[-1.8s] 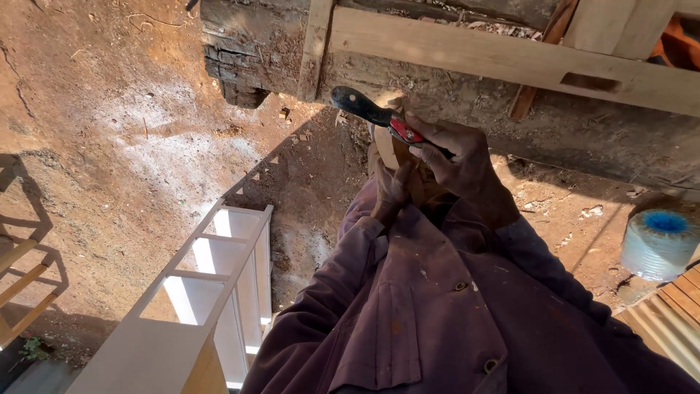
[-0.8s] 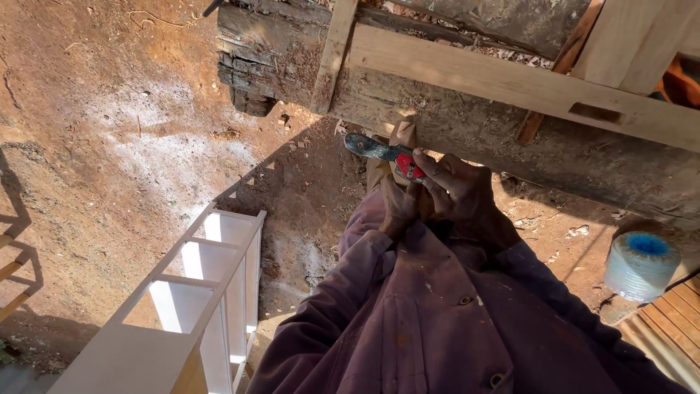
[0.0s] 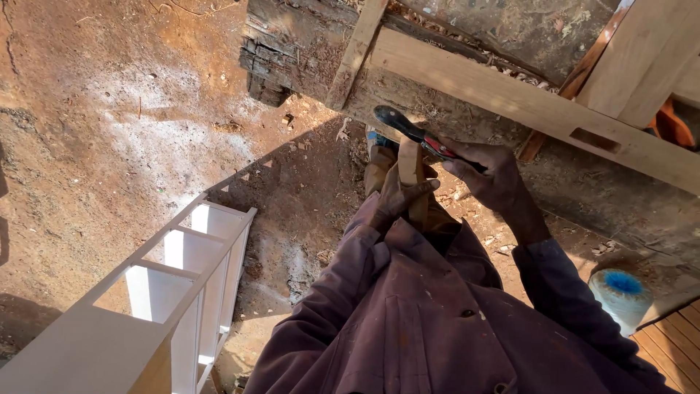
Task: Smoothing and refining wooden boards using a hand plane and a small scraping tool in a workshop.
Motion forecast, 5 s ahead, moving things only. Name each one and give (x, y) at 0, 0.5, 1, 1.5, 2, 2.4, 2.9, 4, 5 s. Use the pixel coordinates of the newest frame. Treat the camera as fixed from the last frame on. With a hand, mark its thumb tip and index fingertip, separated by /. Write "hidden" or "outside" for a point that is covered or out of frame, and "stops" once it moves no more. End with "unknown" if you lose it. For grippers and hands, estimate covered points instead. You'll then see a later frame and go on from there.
black and red spokeshave: (433, 144) (423, 174) (427, 163) (414, 162) (417, 138) (432, 148) (440, 149) (443, 167) (425, 156)
curved wooden piece: (410, 170) (422, 159) (427, 165) (428, 164) (429, 159) (431, 163) (437, 161) (441, 163) (431, 163)
left hand: (441, 184)/(432, 172) (438, 166)/(426, 173) (444, 170)/(422, 161) (442, 171)/(421, 159) (443, 171)/(421, 161) (443, 168)/(418, 160) (447, 165)/(422, 159) (452, 168)/(427, 162) (446, 167)/(421, 158)
right hand: (446, 162)/(441, 144) (441, 178)/(422, 163) (447, 166)/(432, 153) (430, 166)/(417, 155) (434, 145)/(423, 131) (455, 151)/(439, 143) (461, 155)/(447, 147) (464, 174)/(453, 164) (442, 161)/(432, 140)

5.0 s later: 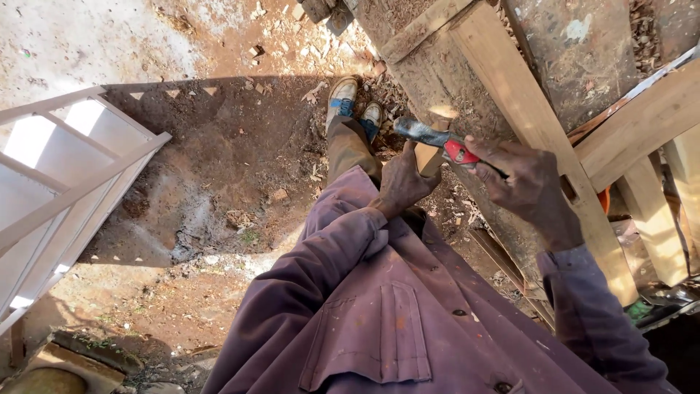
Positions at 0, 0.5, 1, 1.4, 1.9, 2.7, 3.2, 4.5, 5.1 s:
black and red spokeshave: (458, 150) (441, 153) (436, 136) (432, 134) (441, 128) (429, 148) (442, 113) hidden hidden
curved wooden piece: (429, 160) (413, 163) (413, 163) (413, 163) (413, 163) (413, 163) (413, 163) hidden hidden
left hand: (441, 169)/(418, 152) (409, 150)/(392, 107) (416, 139)/(421, 121) (410, 142)/(404, 120) (424, 134)/(407, 124) (411, 144)/(409, 127) (416, 110)/(401, 92) (406, 103)/(404, 80) (419, 112)/(410, 99)
right hand: (476, 160)/(469, 137) (455, 165)/(453, 146) (458, 139)/(445, 123) (453, 151)/(453, 127) (460, 133)/(458, 123) (440, 160)/(443, 138) (458, 126)/(459, 108) (194, 59)/(181, 44) (221, 84)/(216, 87)

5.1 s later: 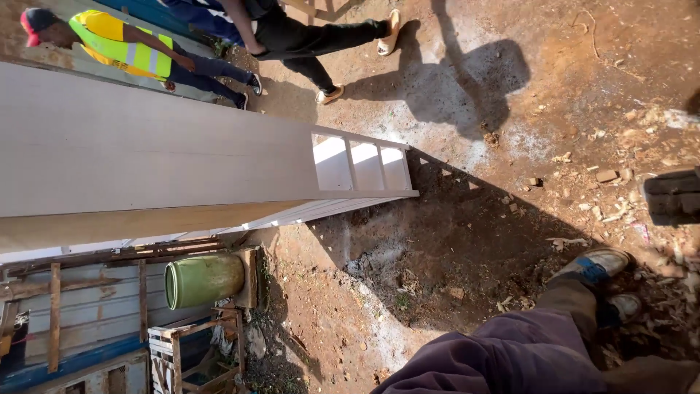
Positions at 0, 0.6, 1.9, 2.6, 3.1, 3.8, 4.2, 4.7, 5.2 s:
left hand: outside outside outside/(686, 344) outside (699, 295)/(685, 284) outside outside outside outside
right hand: (539, 216)/(530, 214) outside outside outside outside outside outside outside outside

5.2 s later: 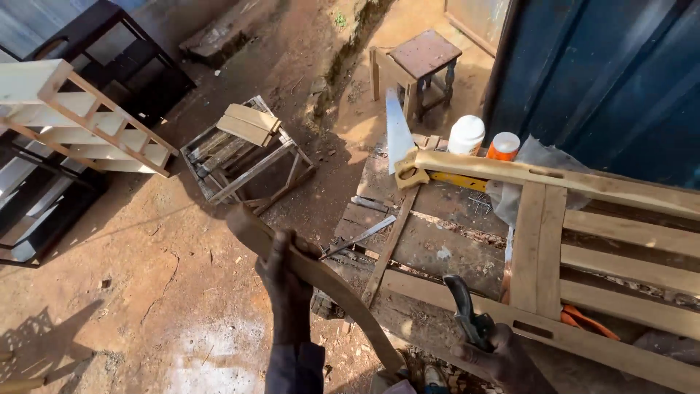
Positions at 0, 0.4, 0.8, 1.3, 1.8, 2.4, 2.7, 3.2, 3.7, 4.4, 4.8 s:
black and red spokeshave: (476, 326) (460, 350) (504, 369) outside outside outside outside outside outside outside outside
curved wooden piece: (328, 282) (362, 304) (401, 333) outside outside outside outside outside outside outside (394, 389)
left hand: (286, 234)/(295, 236) (408, 320)/(406, 324) (445, 354)/(429, 370) outside outside outside outside outside outside outside outside
right hand: (452, 346)/(482, 349) (437, 374)/(434, 369) (479, 377)/(474, 376) outside outside outside outside outside outside outside outside

